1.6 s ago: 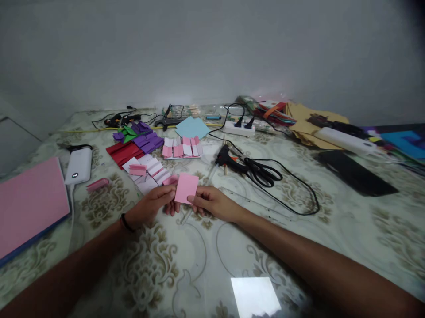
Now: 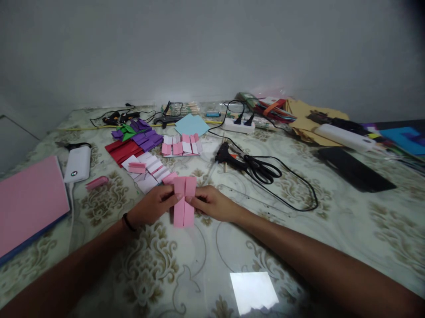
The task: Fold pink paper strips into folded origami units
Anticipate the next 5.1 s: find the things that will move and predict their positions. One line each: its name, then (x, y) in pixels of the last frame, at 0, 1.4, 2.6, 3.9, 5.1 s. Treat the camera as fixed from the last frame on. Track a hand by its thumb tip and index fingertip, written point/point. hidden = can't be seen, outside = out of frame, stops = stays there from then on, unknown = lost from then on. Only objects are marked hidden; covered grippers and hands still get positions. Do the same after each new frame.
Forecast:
folded pink paper strip: (184, 201) (179, 214) (175, 210) (177, 211) (176, 215)
left hand: (182, 196)/(178, 203) (177, 196)/(184, 198) (179, 196)/(184, 185) (182, 202)/(172, 209) (184, 203)/(168, 210)
right hand: (185, 199)/(191, 210) (190, 200)/(190, 199) (186, 195)/(186, 195) (184, 203)/(198, 208) (185, 203)/(198, 211)

